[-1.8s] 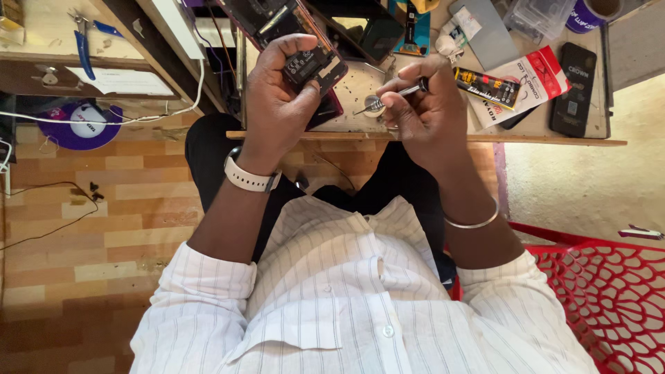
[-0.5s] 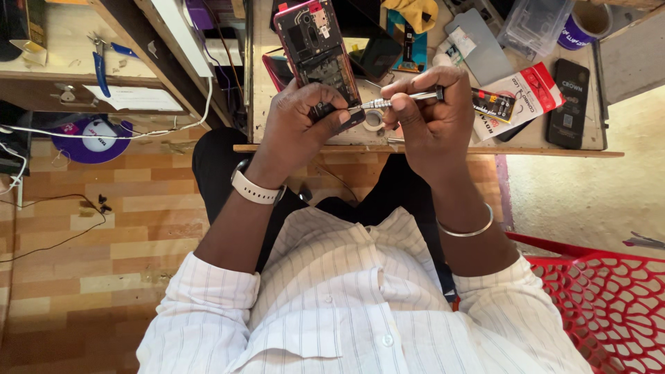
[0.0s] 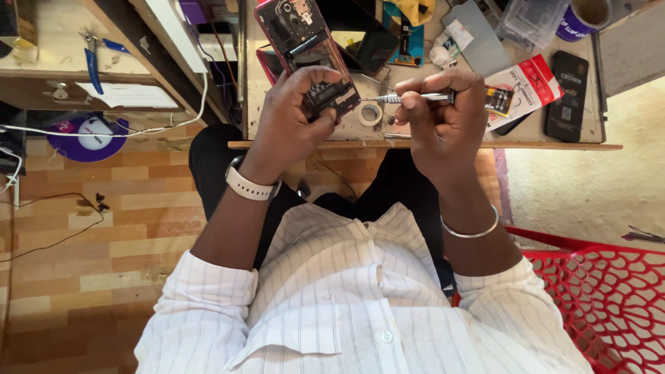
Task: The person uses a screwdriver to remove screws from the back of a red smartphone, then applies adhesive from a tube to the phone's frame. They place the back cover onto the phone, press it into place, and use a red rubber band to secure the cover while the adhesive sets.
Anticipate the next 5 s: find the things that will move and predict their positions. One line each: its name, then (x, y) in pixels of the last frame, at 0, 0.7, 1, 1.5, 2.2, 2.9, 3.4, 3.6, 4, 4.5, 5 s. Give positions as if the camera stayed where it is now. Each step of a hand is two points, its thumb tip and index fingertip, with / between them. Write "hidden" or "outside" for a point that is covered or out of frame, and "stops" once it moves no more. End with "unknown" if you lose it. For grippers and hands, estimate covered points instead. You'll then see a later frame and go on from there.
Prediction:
opened red smartphone with exposed internals: (306, 54) (309, 54) (307, 51) (307, 51) (306, 59) (267, 48) (247, 47) (253, 48) (258, 53) (247, 41) (285, 49)
silver precision screwdriver: (412, 98) (412, 99) (405, 94) (407, 91) (401, 91) (396, 95) (420, 88) (420, 91) (384, 110) (349, 96) (398, 77)
left hand: (333, 113)/(337, 77) (332, 112)/(339, 76) (330, 109)/(334, 75) (331, 111)/(333, 77) (329, 113)/(334, 80) (305, 91)/(300, 53) (289, 80)/(274, 50) (288, 82)/(276, 51) (283, 87)/(275, 59) (285, 75)/(268, 43) (313, 90)/(317, 79)
right hand: (408, 95)/(435, 84) (385, 90)/(416, 79) (377, 94)/(402, 69) (382, 90)/(408, 57) (381, 101)/(403, 56) (385, 99)/(407, 69) (412, 91)/(437, 59) (411, 93)/(436, 65) (376, 112)/(391, 84) (344, 99)/(359, 76) (396, 78)/(416, 56)

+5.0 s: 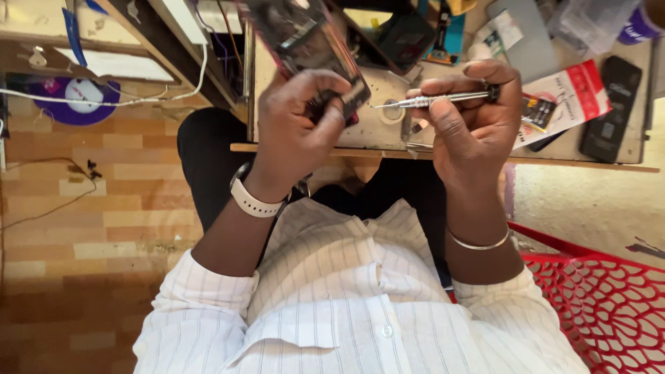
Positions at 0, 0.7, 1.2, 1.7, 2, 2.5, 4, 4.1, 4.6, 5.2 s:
opened red smartphone with exposed internals: (306, 50) (339, 66) (350, 62) (328, 67) (329, 63) (327, 62) (289, 28) (283, 29) (278, 25) (241, 30)
silver precision screwdriver: (442, 99) (442, 117) (449, 120) (431, 137) (425, 131) (408, 130) (468, 93) (466, 99) (487, 94) (484, 93)
left hand: (336, 102)/(342, 89) (373, 134)/(365, 120) (380, 129)/(374, 107) (345, 129)/(367, 84) (344, 126)/(365, 82) (346, 127)/(365, 82) (326, 92)/(323, 48) (320, 89)/(312, 48) (308, 78)/(291, 49) (288, 84)/(270, 46)
right hand: (439, 100)/(468, 75) (433, 123)/(469, 91) (438, 125)/(471, 97) (416, 141)/(454, 120) (410, 135)/(446, 108) (378, 138)/(420, 109) (462, 94)/(491, 61) (458, 104)/(483, 67) (479, 94)/(516, 70) (472, 100)/(508, 75)

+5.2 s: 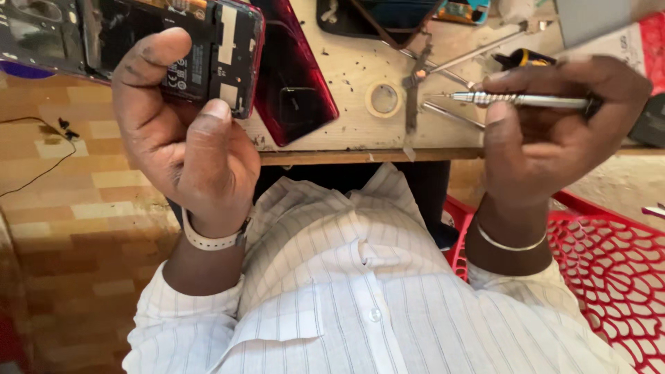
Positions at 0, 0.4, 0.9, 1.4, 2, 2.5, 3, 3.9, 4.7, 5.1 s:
opened red smartphone with exposed internals: (114, 37) (50, 71) (21, 107) (275, 73) (313, 102) (309, 97) (306, 106) (303, 105) (291, 122) (283, 148)
silver precision screwdriver: (514, 100) (449, 131) (505, 140) (534, 149) (477, 208) (473, 203) (473, 208) (450, 213) (430, 264) (435, 257)
left hand: (218, 108)/(174, 56) (190, 123)/(137, 80) (169, 156)/(118, 118) (341, 155)/(350, 141) (372, 185)/(368, 164) (372, 180)/(365, 160) (371, 186)/(364, 168) (341, 160)/(344, 157) (345, 176)/(344, 172) (338, 188)/(332, 178)
right hand: (494, 105)/(556, 79) (449, 130)/(495, 111) (493, 133)/(548, 118) (527, 150)/(603, 129) (463, 205)/(544, 198) (460, 201)/(537, 199) (458, 203)/(540, 201) (435, 208)/(501, 198) (390, 266)/(453, 241) (379, 247)/(438, 227)

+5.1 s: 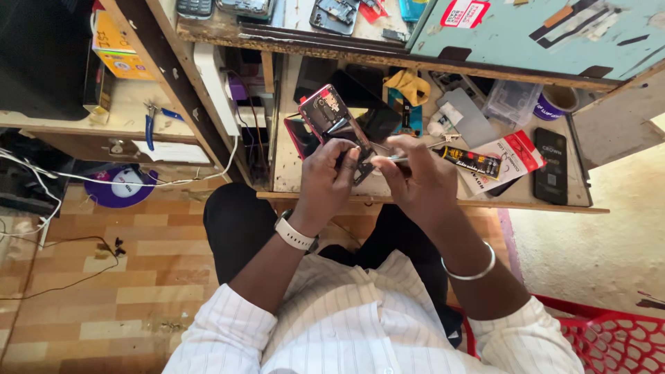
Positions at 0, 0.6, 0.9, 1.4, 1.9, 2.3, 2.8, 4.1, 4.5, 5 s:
opened red smartphone with exposed internals: (336, 132) (333, 131) (331, 133) (320, 149) (350, 122) (325, 125) (314, 118) (248, 113) (255, 112) (271, 116)
silver precision screwdriver: (395, 159) (389, 159) (383, 158) (427, 141) (405, 133) (422, 122) (407, 119) (370, 154) (362, 156) (364, 163)
left hand: (356, 149)/(353, 149) (356, 150)/(353, 149) (353, 151)/(351, 150) (342, 160)/(338, 157) (366, 152)/(361, 143) (344, 158)/(343, 133) (324, 151)/(316, 110) (281, 148)/(252, 117) (289, 147)/(266, 115) (301, 147)/(296, 128)
right hand: (374, 163)/(391, 138) (376, 168)/(393, 138) (374, 165)/(388, 135) (404, 149)/(424, 105) (388, 136)/(391, 129) (397, 118)/(408, 119) (397, 116)/(388, 123) (367, 158)/(380, 137) (364, 162)/(375, 142) (361, 170)/(372, 149)

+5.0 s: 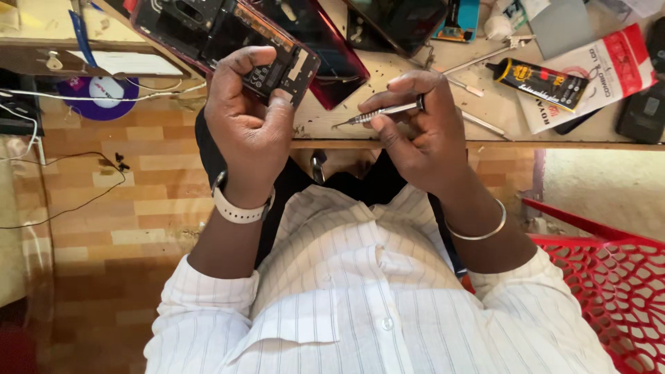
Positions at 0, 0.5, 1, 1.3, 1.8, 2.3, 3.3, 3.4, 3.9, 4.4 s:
opened red smartphone with exposed internals: (223, 38) (281, 62) (297, 82) (297, 81) (295, 80) (287, 76) (282, 78) (277, 75) (288, 82) (277, 79)
silver precision screwdriver: (382, 112) (413, 114) (395, 117) (395, 116) (397, 117) (413, 118) (382, 124) (364, 131) (352, 149) (355, 156)
left hand: (283, 90)/(269, 58) (310, 119)/(314, 98) (331, 131)/(324, 117) (327, 126)/(324, 116) (330, 128)/(323, 111) (320, 114)/(315, 107) (314, 115)/(311, 109) (311, 111)/(307, 105) (301, 109)/(308, 103) (298, 106)/(307, 102)
right hand: (378, 122)/(398, 89) (408, 122)/(442, 95) (391, 124)/(423, 88) (393, 122)/(429, 88) (389, 124)/(422, 91) (406, 124)/(442, 91) (357, 125)/(388, 99) (344, 145)/(371, 106) (326, 158)/(363, 113) (332, 167)/(363, 120)

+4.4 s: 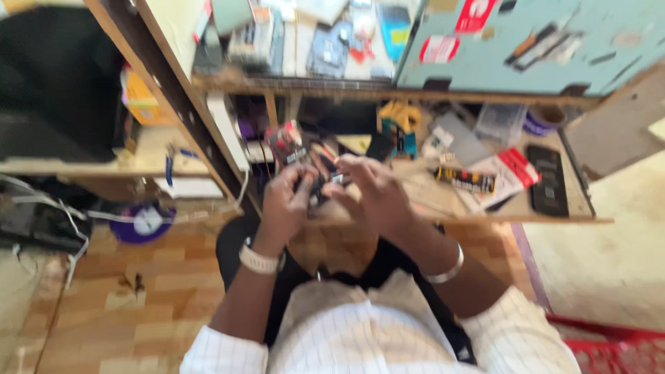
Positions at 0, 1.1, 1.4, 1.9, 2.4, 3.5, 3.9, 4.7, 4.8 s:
silver precision screwdriver: (339, 179) (350, 169) (349, 169) (348, 170) (351, 169) (338, 182) (324, 182) stops
left hand: (310, 176)/(315, 174) (317, 180)/(318, 176) (318, 180)/(317, 177) (317, 181)/(318, 176) (318, 180)/(317, 177) (300, 189)/(309, 158) (302, 191)/(306, 159) (310, 190)/(306, 153) (311, 193)/(306, 153)
right hand: (328, 188)/(340, 159) (347, 176)/(356, 152) (346, 176)/(355, 151) (345, 175)/(354, 152) (347, 176)/(357, 153) (333, 187)/(337, 167) (320, 191)/(326, 171) (314, 189)/(327, 164) (321, 186)/(326, 162)

